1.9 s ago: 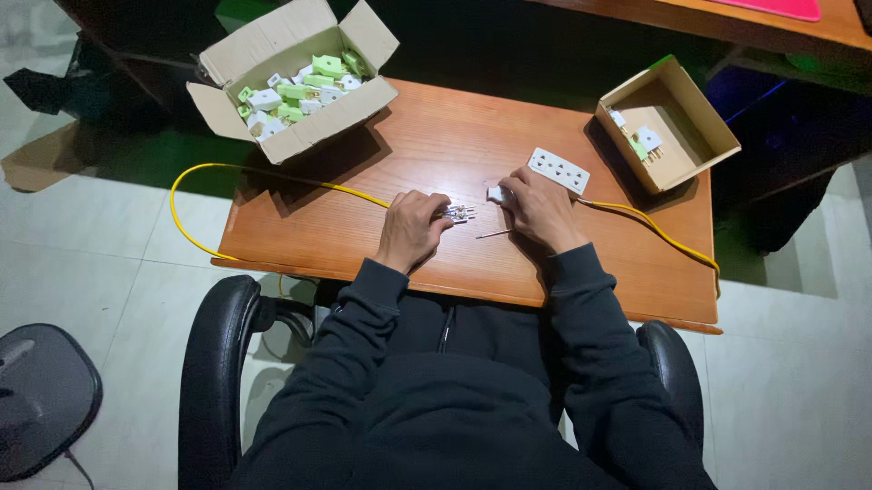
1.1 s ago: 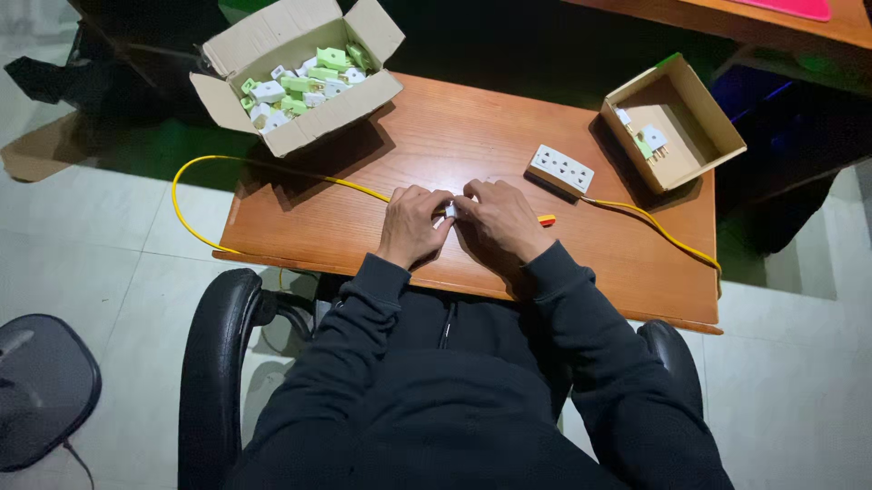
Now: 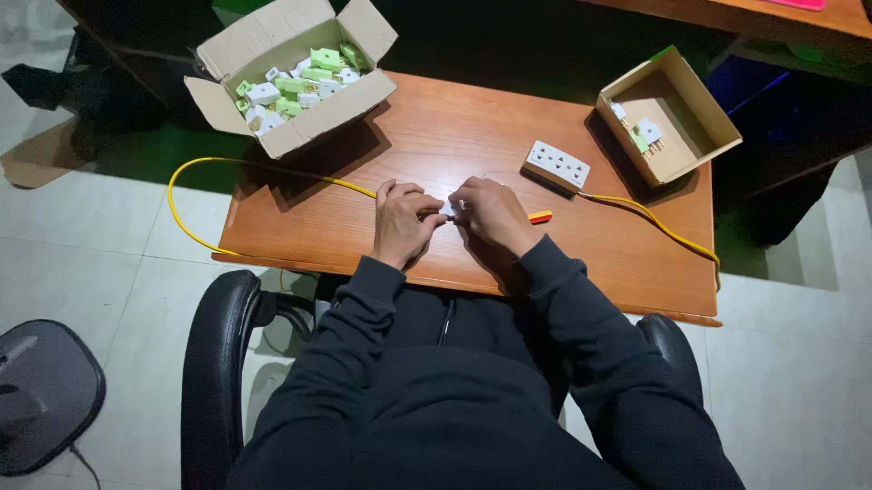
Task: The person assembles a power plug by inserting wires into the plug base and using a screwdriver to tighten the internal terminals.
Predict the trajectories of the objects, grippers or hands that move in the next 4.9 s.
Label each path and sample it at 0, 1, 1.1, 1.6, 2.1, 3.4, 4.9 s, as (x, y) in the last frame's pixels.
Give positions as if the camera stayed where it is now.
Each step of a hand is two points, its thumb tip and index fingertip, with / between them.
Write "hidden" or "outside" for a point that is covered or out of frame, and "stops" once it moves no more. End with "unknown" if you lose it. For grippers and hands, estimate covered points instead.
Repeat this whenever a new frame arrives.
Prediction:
white plug on yellow cable: (446, 212) (455, 208) (459, 207) (456, 203) (438, 193) (450, 193) (394, 171)
left hand: (447, 219)/(442, 206) (457, 220)/(454, 205) (460, 217)/(458, 203) (457, 206)/(454, 200) (439, 193)/(444, 191) (453, 196)/(451, 190) (392, 172)/(401, 169)
right hand: (458, 213)/(457, 207) (456, 219)/(459, 198) (458, 218)/(462, 197) (481, 195)/(480, 177) (485, 194)/(482, 187) (460, 188)/(452, 188) (531, 219)/(521, 207)

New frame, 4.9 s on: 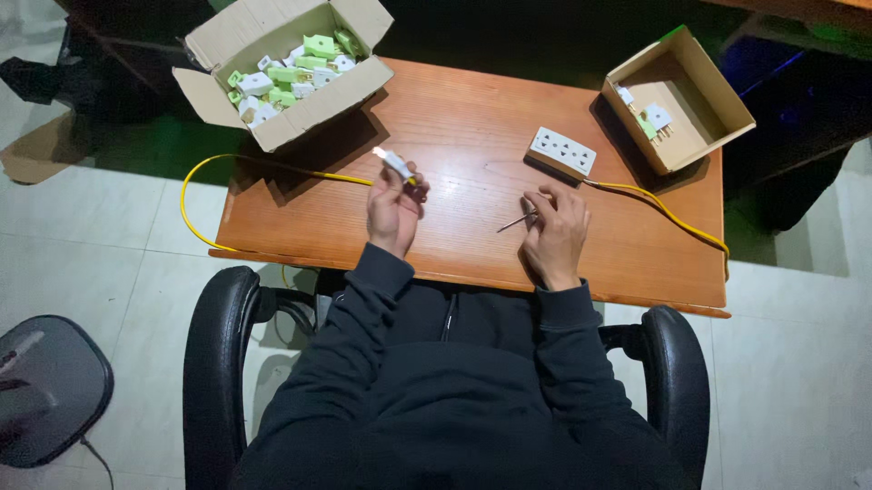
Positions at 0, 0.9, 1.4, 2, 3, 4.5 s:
white plug on yellow cable: (394, 163) (446, 178) (449, 179) (470, 181) (462, 179) (459, 178)
red and yellow screwdriver: (526, 216) (478, 203) (484, 201) (504, 201) (511, 192) (508, 194)
left hand: (391, 165)/(401, 162) (451, 193)/(443, 179) (453, 191)/(444, 180) (473, 195)/(464, 184) (466, 189)/(456, 180) (463, 186)/(452, 180)
right hand: (536, 211)/(525, 199) (481, 209)/(474, 207) (486, 207)/(477, 208) (504, 200)/(508, 191) (495, 197)/(524, 182) (502, 197)/(522, 189)

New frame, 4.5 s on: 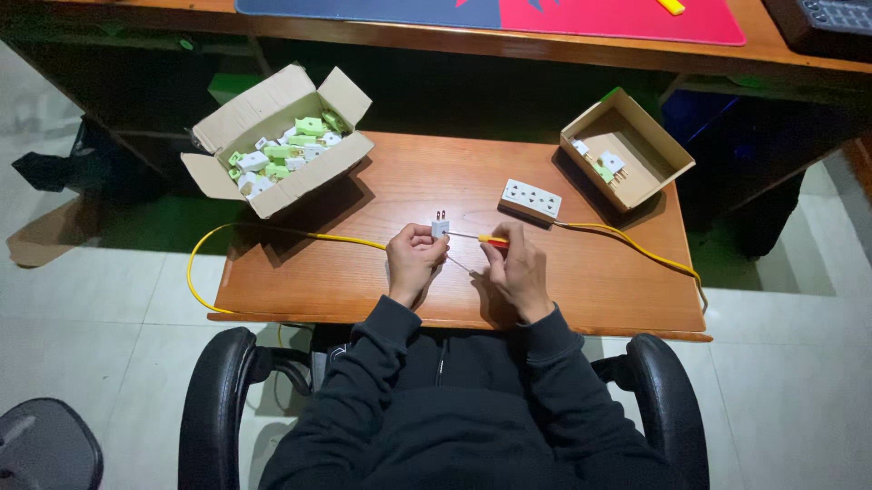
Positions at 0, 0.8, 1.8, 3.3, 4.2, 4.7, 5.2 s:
white plug on yellow cable: (440, 229) (440, 230) (442, 231) (444, 231) (413, 219) (417, 219) (429, 227)
red and yellow screwdriver: (485, 240) (489, 239) (489, 239) (488, 241) (433, 185) stops
white power strip: (530, 201) (530, 201) (530, 201) (530, 201) (530, 201) (530, 201) (506, 236)
left hand: (445, 236)/(435, 231) (446, 238)/(437, 233) (445, 238)/(437, 233) (446, 242)/(438, 234) (417, 230)/(406, 215) (418, 229)/(406, 211) (428, 237)/(421, 210)
right hand: (480, 243)/(497, 234) (483, 238)/(502, 235) (485, 241)/(500, 236) (489, 239)/(499, 237) (433, 199)/(442, 193) (480, 194)/(491, 171) (509, 256)/(512, 219)

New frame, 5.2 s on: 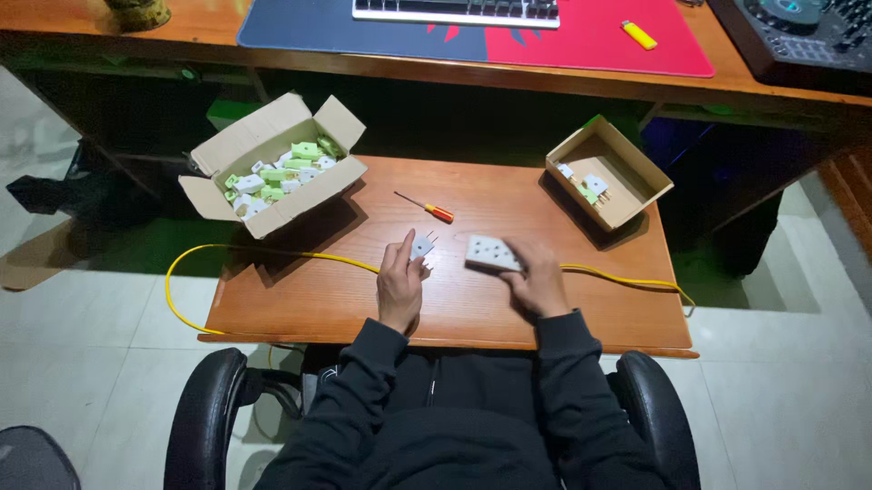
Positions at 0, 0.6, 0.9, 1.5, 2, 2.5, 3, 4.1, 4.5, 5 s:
white plug on yellow cable: (421, 246) (423, 243) (436, 243) (448, 240) (446, 245) (451, 251) hidden (439, 252) stops
white power strip: (496, 255) (478, 258) (477, 259) (477, 258) (476, 260) (478, 259) (478, 262) (467, 257) stops
left hand: (420, 256)/(414, 231) (419, 250)/(419, 231) (430, 253)/(432, 237) (440, 247)/(442, 231) (435, 251)/(444, 238) (451, 252)/(450, 240) (448, 262)/(452, 246) (442, 277)/(436, 243) stops
right hand: (500, 275)/(502, 239) (479, 280)/(476, 242) (478, 279)/(476, 242) (478, 280)/(476, 242) (477, 282)/(475, 244) (476, 284)/(474, 245) (477, 283)/(474, 245) (469, 278)/(467, 236) (467, 276)/(477, 234) (469, 276)/(477, 235)

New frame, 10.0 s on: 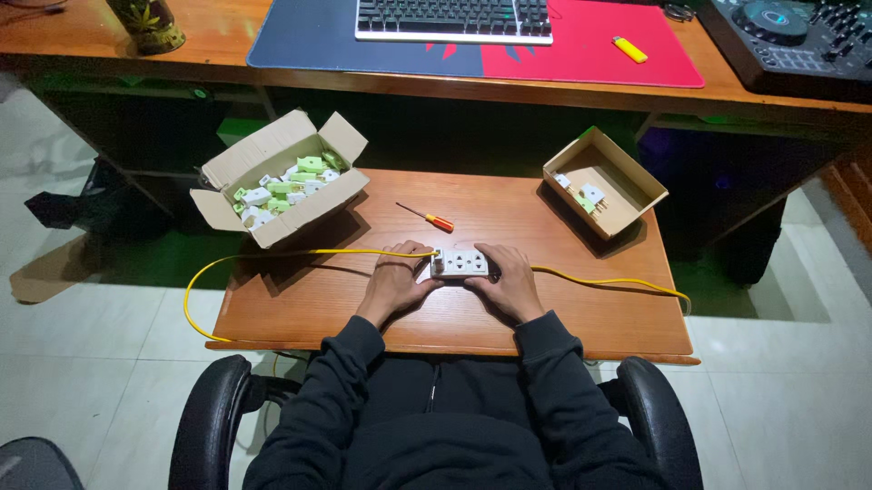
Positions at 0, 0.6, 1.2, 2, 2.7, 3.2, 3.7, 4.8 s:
white plug on yellow cable: (437, 260) (437, 260) (437, 260) (437, 260) (436, 258) (436, 256) (434, 256) (457, 249)
left hand: (439, 287)/(434, 254) (439, 287)/(434, 254) (439, 287)/(434, 253) (438, 288)/(434, 255) (443, 279)/(436, 244) (442, 265)/(440, 245) (442, 266)/(440, 246) (464, 256)/(461, 238)

